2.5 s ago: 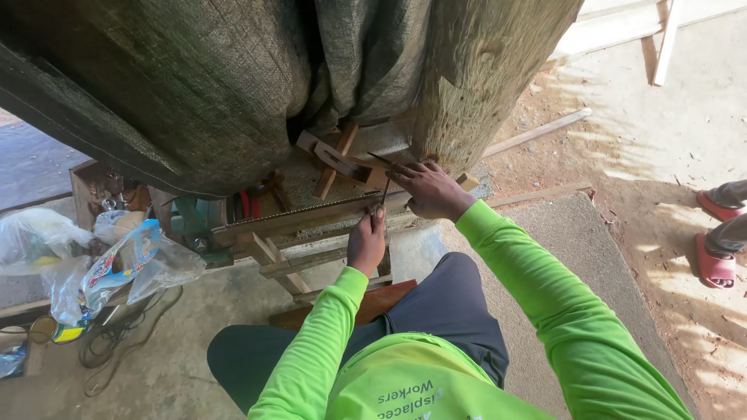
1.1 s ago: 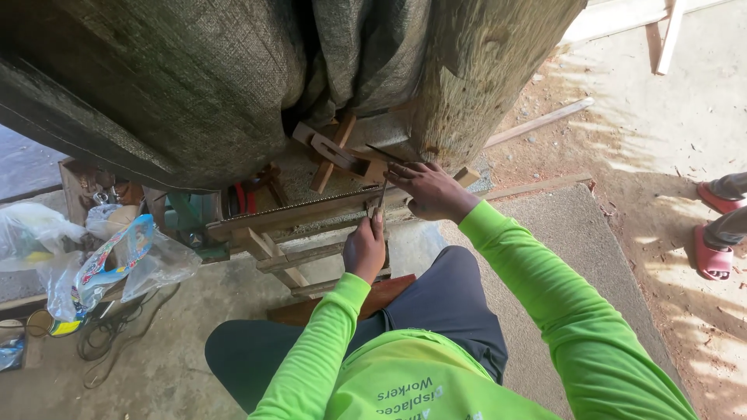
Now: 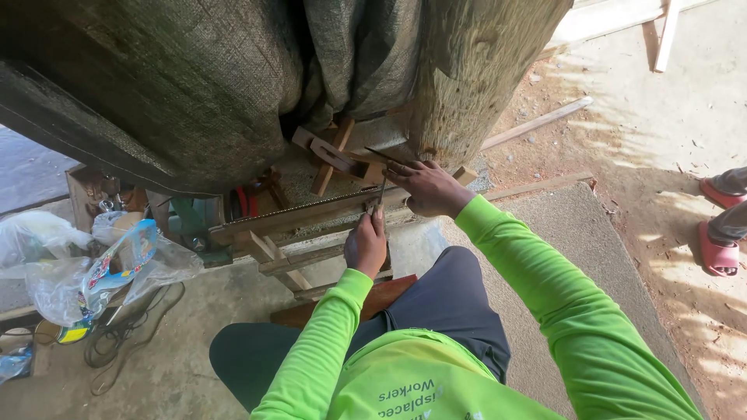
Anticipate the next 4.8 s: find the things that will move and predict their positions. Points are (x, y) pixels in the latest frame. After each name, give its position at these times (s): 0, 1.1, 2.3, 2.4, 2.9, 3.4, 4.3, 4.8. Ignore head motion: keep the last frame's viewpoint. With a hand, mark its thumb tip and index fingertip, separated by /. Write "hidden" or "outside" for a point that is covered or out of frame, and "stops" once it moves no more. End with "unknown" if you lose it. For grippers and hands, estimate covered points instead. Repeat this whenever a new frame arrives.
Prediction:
left hand: (380, 212)/(376, 221) (380, 209)/(376, 217) (378, 203)/(375, 212) (378, 204)/(375, 215) (380, 193)/(372, 204) (378, 203)/(374, 216) (379, 194)/(375, 207) (379, 197)/(375, 209)
right hand: (413, 200)/(385, 171) (411, 199)/(386, 169) (410, 194)/(386, 162) (409, 194)/(384, 163) (412, 182)/(383, 154) (409, 196)/(385, 164) (411, 189)/(385, 155) (409, 191)/(384, 157)

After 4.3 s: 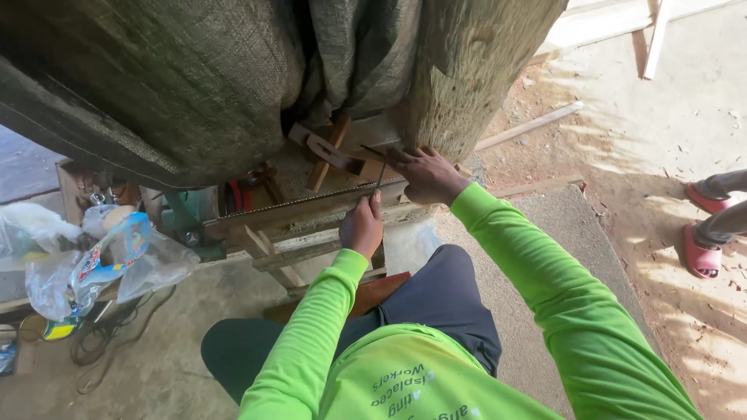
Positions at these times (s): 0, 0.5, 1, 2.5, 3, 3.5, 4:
right hand: (411, 188)/(385, 154) (408, 190)/(384, 156) (411, 186)/(384, 154) (409, 188)/(382, 154) (399, 201)/(386, 152) (398, 206)/(387, 157) (397, 209)/(388, 160)

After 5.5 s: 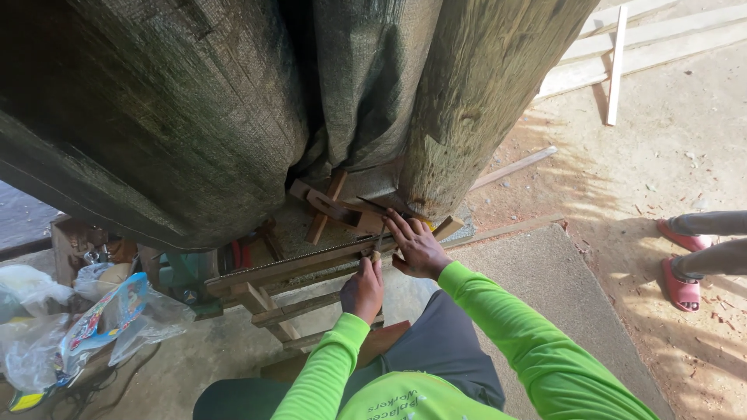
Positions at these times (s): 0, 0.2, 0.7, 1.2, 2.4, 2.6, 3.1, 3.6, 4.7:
left hand: (379, 262)/(370, 268) (379, 262)/(370, 267) (379, 262)/(370, 268) (379, 261)/(370, 261) (376, 273)/(372, 263) (377, 273)/(374, 266) (376, 274)/(374, 265) (381, 256)/(379, 248) (378, 276)/(374, 264)
right hand: (395, 260)/(387, 216) (395, 260)/(388, 216) (395, 260)/(388, 217) (398, 258)/(385, 215) (387, 225)/(382, 223) (389, 226)/(382, 223) (396, 228)/(377, 224) (386, 204)/(392, 211) (385, 227)/(385, 226)

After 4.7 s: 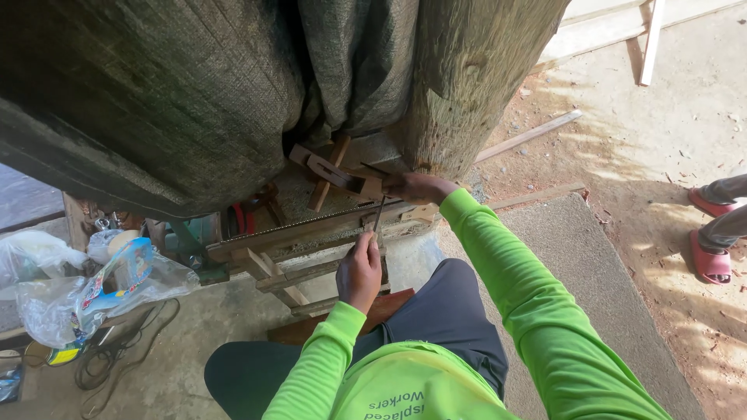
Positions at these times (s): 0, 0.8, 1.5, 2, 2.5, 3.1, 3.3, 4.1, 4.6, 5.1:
thin metal hand file: (378, 217) (379, 207) (377, 217) (376, 214) (379, 204) (377, 214) (377, 218) (378, 196) (377, 206) (374, 208)
left hand: (375, 242)/(372, 230) (377, 229)/(375, 220) (375, 240)/(373, 233) (375, 241)/(371, 231) (376, 226)/(372, 220) (376, 237)/(372, 232) (373, 240)/(370, 237) (375, 218)/(371, 212) (374, 231)/(369, 224) (373, 231)/(367, 225)
right hand: (386, 195)/(387, 194) (388, 184)/(389, 185) (385, 192)/(386, 192) (387, 191)/(382, 185) (387, 180)/(393, 180) (386, 193)/(390, 193) (389, 198)/(382, 197) (384, 167)/(390, 168) (384, 182)/(383, 180) (382, 184)/(384, 184)

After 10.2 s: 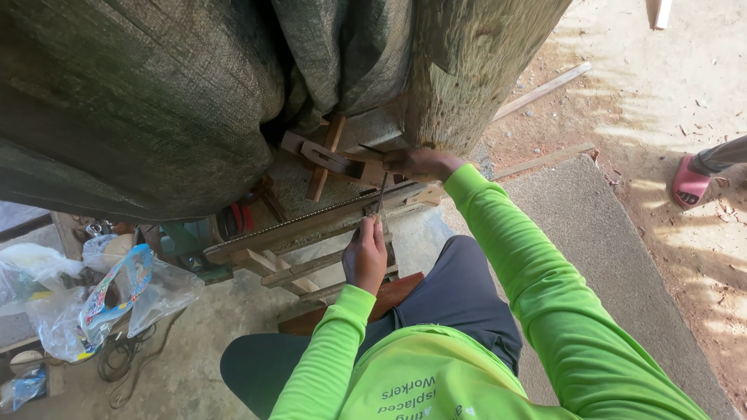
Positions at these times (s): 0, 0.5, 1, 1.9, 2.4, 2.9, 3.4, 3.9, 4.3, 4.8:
right hand: (386, 169)/(382, 164) (388, 171)/(390, 171) (384, 181)/(384, 180) (389, 172)/(392, 172) (390, 167)/(383, 158) (391, 165)/(388, 163) (389, 176)/(389, 173) (389, 166)/(379, 156) (392, 166)/(391, 165) (390, 175)/(393, 175)

